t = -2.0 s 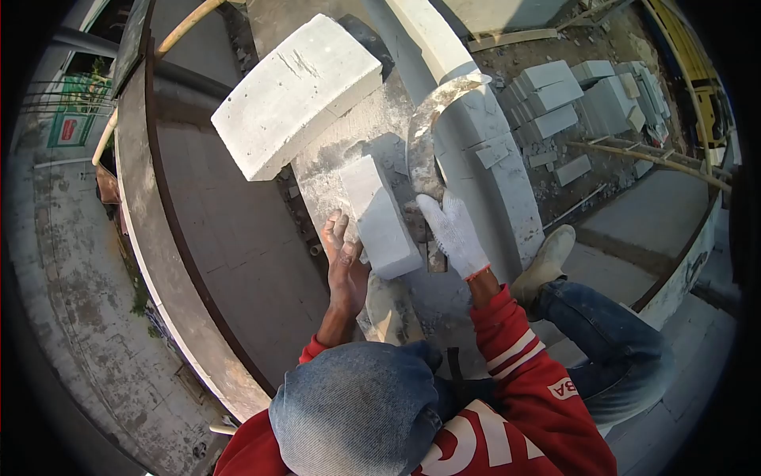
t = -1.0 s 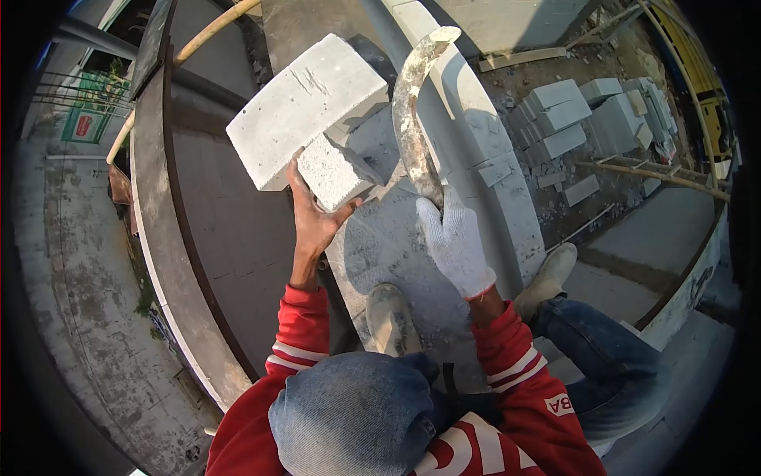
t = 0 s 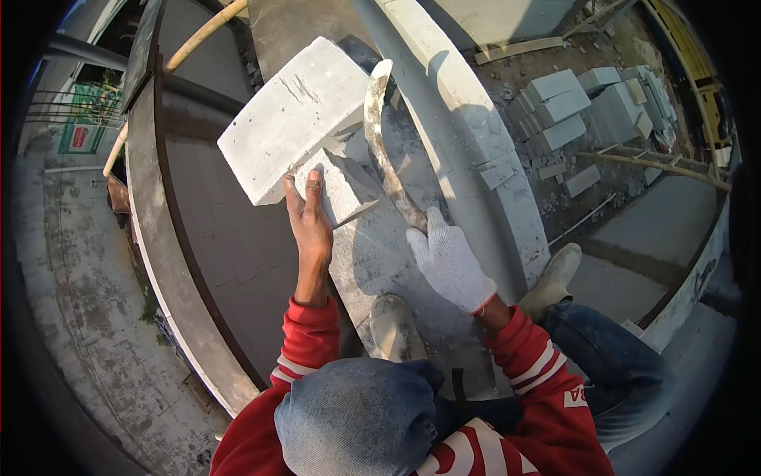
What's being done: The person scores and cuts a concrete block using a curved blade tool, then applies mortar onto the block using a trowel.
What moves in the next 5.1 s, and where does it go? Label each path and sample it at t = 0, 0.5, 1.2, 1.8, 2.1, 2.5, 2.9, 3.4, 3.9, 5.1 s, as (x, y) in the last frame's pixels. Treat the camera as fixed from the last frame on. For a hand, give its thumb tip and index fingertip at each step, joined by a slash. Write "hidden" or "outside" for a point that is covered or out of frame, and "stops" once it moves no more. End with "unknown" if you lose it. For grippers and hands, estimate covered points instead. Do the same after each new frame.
small white concrete block: (340, 187) (337, 185) (338, 184) (344, 181) (343, 180) (343, 180) (343, 181) (339, 182) (366, 231) (372, 228)
curved sickle blade: (379, 155) (366, 135) (352, 148) (391, 133) (389, 129) (397, 130) (399, 129) (357, 146) (416, 168) (394, 146)
right hand: (421, 251)/(415, 229) (427, 250)/(409, 216) (407, 252)/(397, 224) (407, 255)/(399, 219) (404, 246)/(399, 213) (397, 232)/(408, 209) (399, 229)/(409, 202) (386, 229)/(401, 214) (418, 224)/(420, 222) (420, 246)/(419, 220)

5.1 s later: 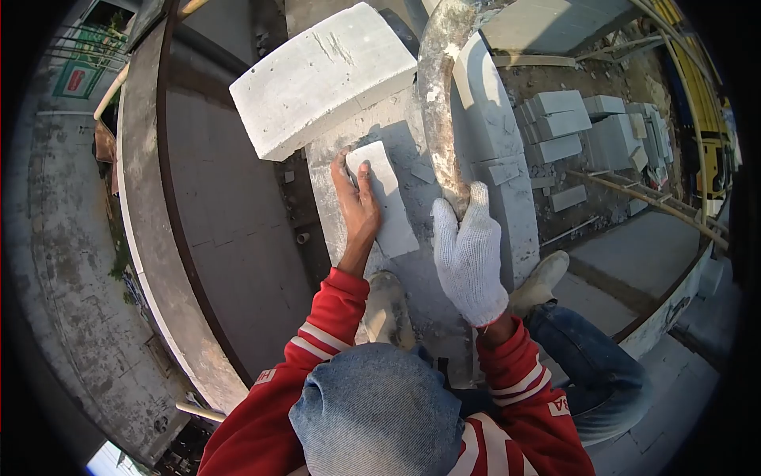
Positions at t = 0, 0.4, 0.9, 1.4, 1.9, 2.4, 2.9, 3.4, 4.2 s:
curved sickle blade: (438, 119) (425, 118) (430, 116) (387, 140) (385, 131) (386, 125) (415, 106) (386, 142) (391, 140)
right hand: (445, 222)/(450, 196) (426, 216)/(441, 202) (436, 213)/(445, 198) (415, 224)/(430, 211) (424, 220)/(426, 200) (419, 210)/(433, 206) (426, 190)/(442, 177) (413, 213)/(426, 205) (414, 215)/(422, 202)

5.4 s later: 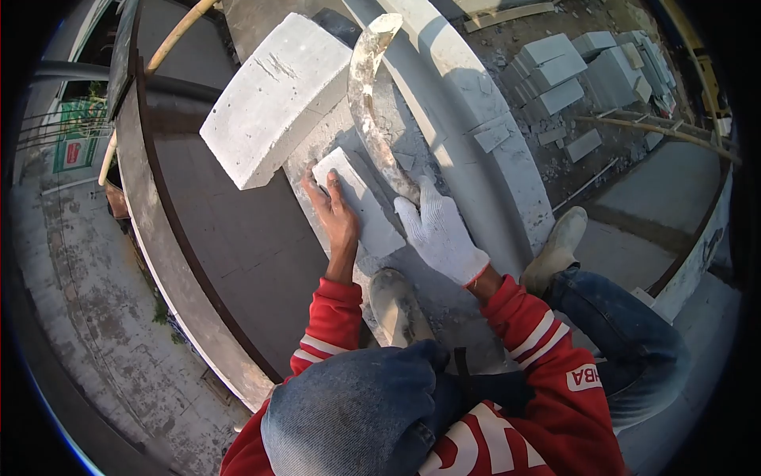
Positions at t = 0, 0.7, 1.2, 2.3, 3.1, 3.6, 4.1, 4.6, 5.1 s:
small white concrete block: (361, 202) (364, 201) (351, 196) (335, 174) (333, 174) (339, 173) (341, 170) (339, 169) (346, 170)
curved sickle blade: (366, 121) (373, 138) (412, 100) (336, 133) (334, 127) (328, 96) (376, 76) (348, 122) (379, 128)
left hand: (330, 175)/(312, 165) (330, 170)/(315, 161) (373, 214)/(314, 162) (312, 176)/(295, 155) (312, 181)/(295, 157) (319, 173)/(303, 146) stops
right hand: (400, 212)/(414, 202) (418, 220)/(418, 214) (437, 180)/(442, 181) (420, 215)/(421, 205) (408, 213)/(416, 200) (412, 204)/(403, 179) (411, 189)/(416, 181) (412, 210)/(413, 193) (420, 212)/(425, 211)

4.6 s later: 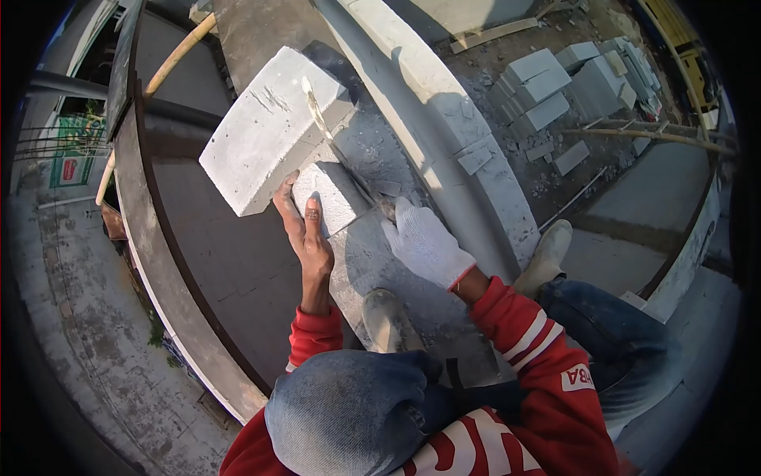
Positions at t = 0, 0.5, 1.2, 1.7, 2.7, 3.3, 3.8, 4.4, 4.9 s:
small white concrete block: (331, 198) (337, 198) (372, 253) (342, 220) (337, 213) (319, 253) (302, 91) (721, 232) hidden
curved sickle blade: (338, 152) (367, 157) (394, 166) (376, 127) (354, 169) (359, 183) (364, 180) hidden hidden
left hand: (311, 200)/(299, 175) (315, 200)/(300, 175) (348, 275)/(338, 238) (351, 221)/(314, 208) (362, 226)/(314, 210) (290, 280)/(307, 262) (277, 95)/(281, 84) unknown
right hand: (399, 233)/(400, 217) (407, 234)/(412, 233) (393, 222)/(400, 222) (385, 204)/(396, 192) (390, 236)/(400, 228) (388, 244)/(401, 226) (394, 201)/(406, 197) unknown

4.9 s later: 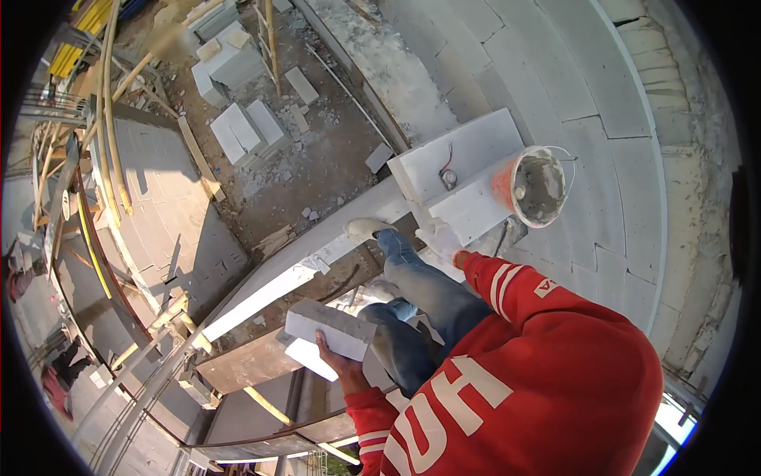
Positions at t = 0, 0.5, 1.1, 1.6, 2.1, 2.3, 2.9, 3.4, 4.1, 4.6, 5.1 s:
small white concrete block: (329, 330) (304, 339) (344, 158) (442, 56) (471, 50) (479, 53) (536, 107) (536, 122) (538, 105) (585, 38) outside
wooden-handled trowel: (523, 193) (523, 193) (523, 193) (523, 193) (523, 193) (523, 193) (521, 190) (527, 187) (537, 179) (606, 117) (620, 8)
left hand: (316, 334)/(322, 317) (295, 333)/(300, 325) (338, 143)/(336, 153) (451, 25)/(438, 42) (486, 39)/(469, 46) (494, 47)/(478, 53) (551, 100)/(536, 111) (547, 110)/(539, 129) (550, 94)/(537, 112) (589, 25)/(585, 49) outside
right hand: (419, 236)/(432, 226) (469, 215)/(498, 217) (443, 209)/(476, 215) (445, 201)/(455, 215) (438, 199)/(444, 207) (443, 218)/(446, 222) (513, 196)/(511, 201) (522, 197)/(521, 201) (532, 182)/(523, 189) (589, 69)/(581, 75) outside

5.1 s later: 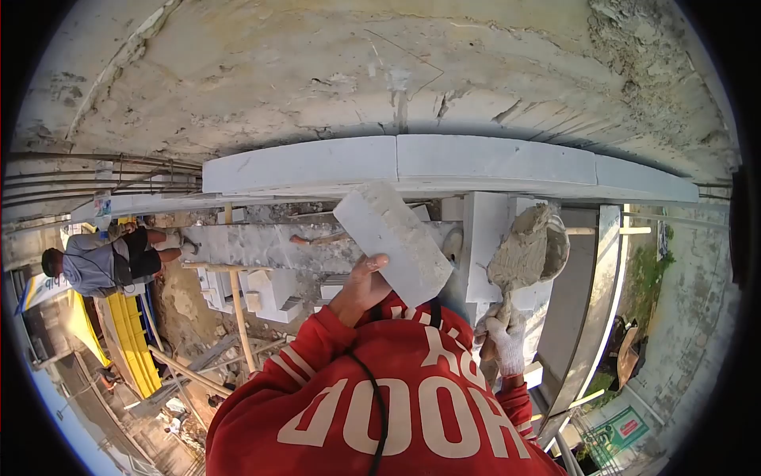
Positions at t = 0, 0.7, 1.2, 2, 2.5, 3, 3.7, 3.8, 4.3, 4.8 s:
small white concrete block: (394, 242) (295, 237) (306, 234) (286, 205) (281, 205) (298, 201) (279, 206) (275, 207) (266, 203) (255, 204)
wooden-handled trowel: (518, 258) (404, 187) (385, 159) (403, 211) (389, 228) (388, 216) (365, 225) (383, 217) (386, 219) (383, 212)
left hand: (382, 259)/(396, 232) (295, 242)/(279, 222) (277, 256)/(293, 218) (318, 224)/(281, 201) (309, 219)/(272, 204) (325, 223)/(285, 200) (301, 221)/(267, 202) (288, 224)/(263, 203) (276, 221)/(258, 198) (260, 216)/(248, 203)
right hand: (489, 320)/(489, 319) (392, 284)/(396, 274) (341, 276)/(367, 250) (401, 287)/(414, 277) (399, 322)/(415, 310) (389, 309)/(407, 296) (376, 314)/(389, 302) (385, 311)/(398, 298) (395, 308)/(410, 296) (391, 306)/(399, 300)

